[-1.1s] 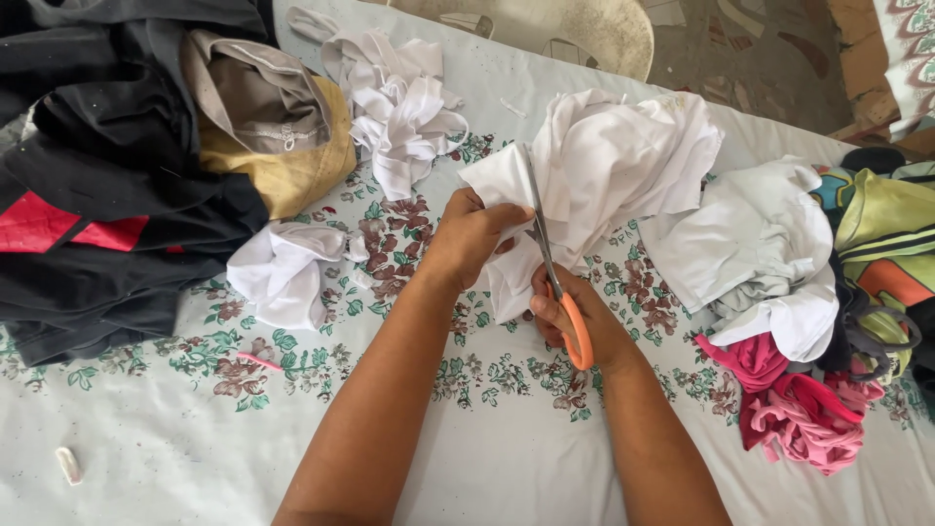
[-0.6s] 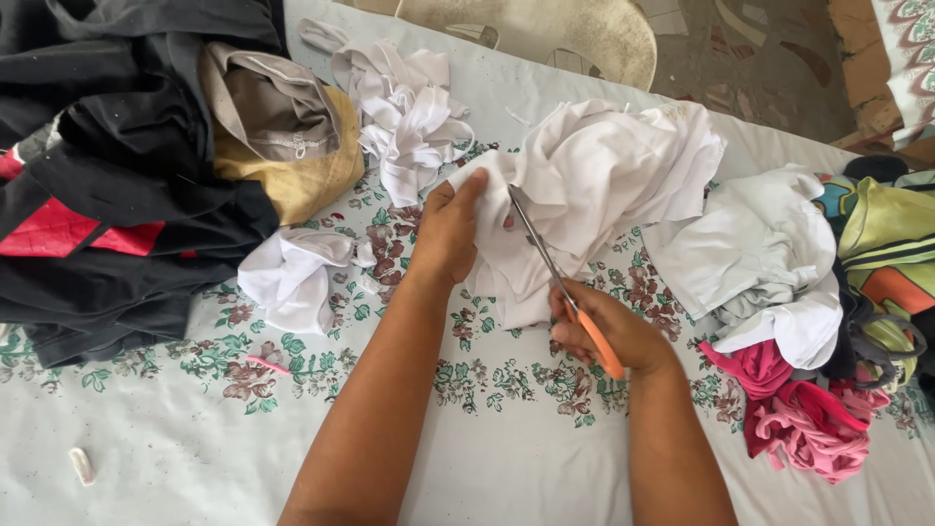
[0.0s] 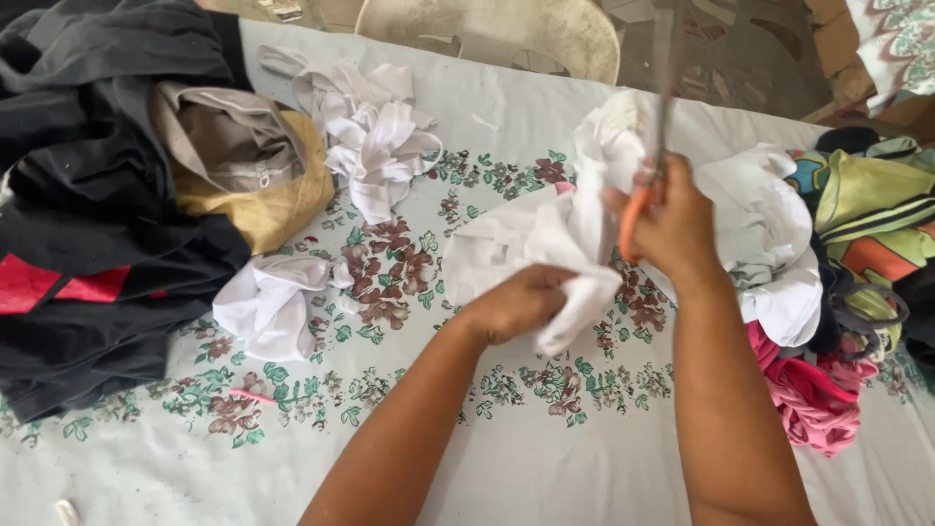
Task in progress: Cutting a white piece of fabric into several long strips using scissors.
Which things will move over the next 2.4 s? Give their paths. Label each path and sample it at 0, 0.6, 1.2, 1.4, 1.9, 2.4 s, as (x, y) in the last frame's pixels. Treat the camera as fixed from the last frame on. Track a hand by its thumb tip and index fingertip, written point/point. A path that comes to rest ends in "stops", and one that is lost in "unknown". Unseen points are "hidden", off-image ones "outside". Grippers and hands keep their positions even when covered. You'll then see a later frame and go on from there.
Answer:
orange-handled scissors: (653, 161) (801, 125) (657, 193) (642, 203) (613, 252) (593, 298)
white fabric with green and pink print: (562, 226) (619, 146) (562, 196) (562, 194) (562, 187) (559, 178)
left hand: (566, 293)/(592, 286) (484, 190)/(479, 197) (527, 220)/(542, 220) (541, 252)/(512, 258) (513, 210)/(534, 216) (507, 205)/(521, 199)
right hand: (604, 197)/(643, 166) (731, 122)/(765, 80) (622, 212)/(656, 195) (604, 230)/(621, 198) (590, 292)/(596, 237) (598, 323)/(576, 316)

